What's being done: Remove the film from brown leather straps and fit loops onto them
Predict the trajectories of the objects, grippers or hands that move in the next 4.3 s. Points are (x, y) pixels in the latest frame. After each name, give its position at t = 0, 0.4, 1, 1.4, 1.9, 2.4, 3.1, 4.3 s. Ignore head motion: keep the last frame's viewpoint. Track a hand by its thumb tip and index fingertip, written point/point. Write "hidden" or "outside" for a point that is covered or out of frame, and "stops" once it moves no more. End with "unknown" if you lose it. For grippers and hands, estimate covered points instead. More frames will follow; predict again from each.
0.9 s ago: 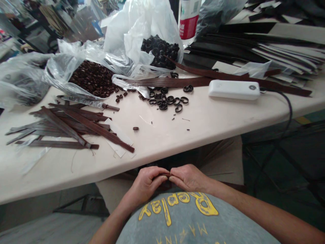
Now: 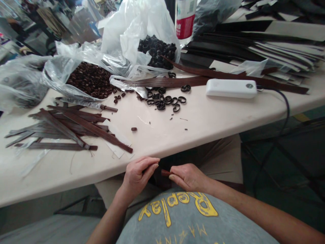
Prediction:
left hand: (156, 165)/(160, 162) (155, 164)/(160, 162) (152, 162)/(156, 160) (152, 162)/(156, 159) (151, 158)/(155, 155) (149, 157)/(153, 155) stops

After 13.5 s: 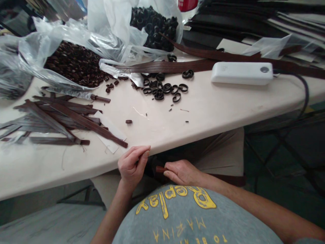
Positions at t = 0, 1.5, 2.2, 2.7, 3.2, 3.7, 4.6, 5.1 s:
long brown leather strap: (161, 169) (173, 157) (187, 117) (184, 119) (155, 137) (158, 141) (160, 151) (161, 147)
small brown leather loop: (129, 121) (129, 121) (129, 121) (129, 121) (146, 134) (148, 142) (153, 152) (150, 148)
left hand: (146, 153)/(150, 149) (127, 199)/(146, 178) (138, 180)/(135, 173) (131, 124)/(134, 122) (147, 136)/(146, 131) (148, 145)/(148, 137) (151, 150)/(148, 147) (149, 146)/(146, 145)
right hand: (163, 173)/(169, 177) (176, 161)/(181, 169) (187, 121)/(191, 133) (185, 124)/(189, 134) (155, 141)/(161, 147) (159, 144)/(165, 149) (161, 154)/(169, 159) (164, 151)/(168, 154)

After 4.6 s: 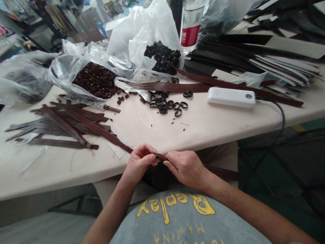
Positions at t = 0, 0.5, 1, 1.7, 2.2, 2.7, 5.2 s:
long brown leather strap: (162, 158) (164, 155) (163, 157) (168, 156) (163, 159) (157, 161) (189, 172)
left hand: (156, 156)/(152, 154) (154, 152)/(151, 152) (158, 154)/(155, 153) (163, 159)/(166, 154) unknown

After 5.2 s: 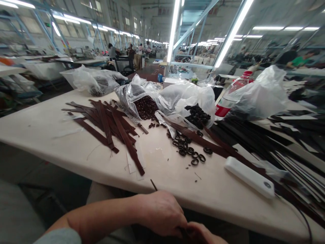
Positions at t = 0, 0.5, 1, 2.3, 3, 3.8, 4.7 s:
long brown leather strap: (189, 232) (209, 209) (224, 192) (200, 182) (227, 182) (203, 193) (198, 188)
translucent white film strip: (168, 126) (168, 126) (169, 130) (180, 163) (195, 164) (186, 174) (187, 212)
left hand: (182, 239)/(181, 234) (167, 213)/(164, 215) (166, 134)/(169, 132) (180, 180)/(177, 182) (187, 177)/(186, 178) (184, 189)/(191, 191) (188, 211)/(196, 212)

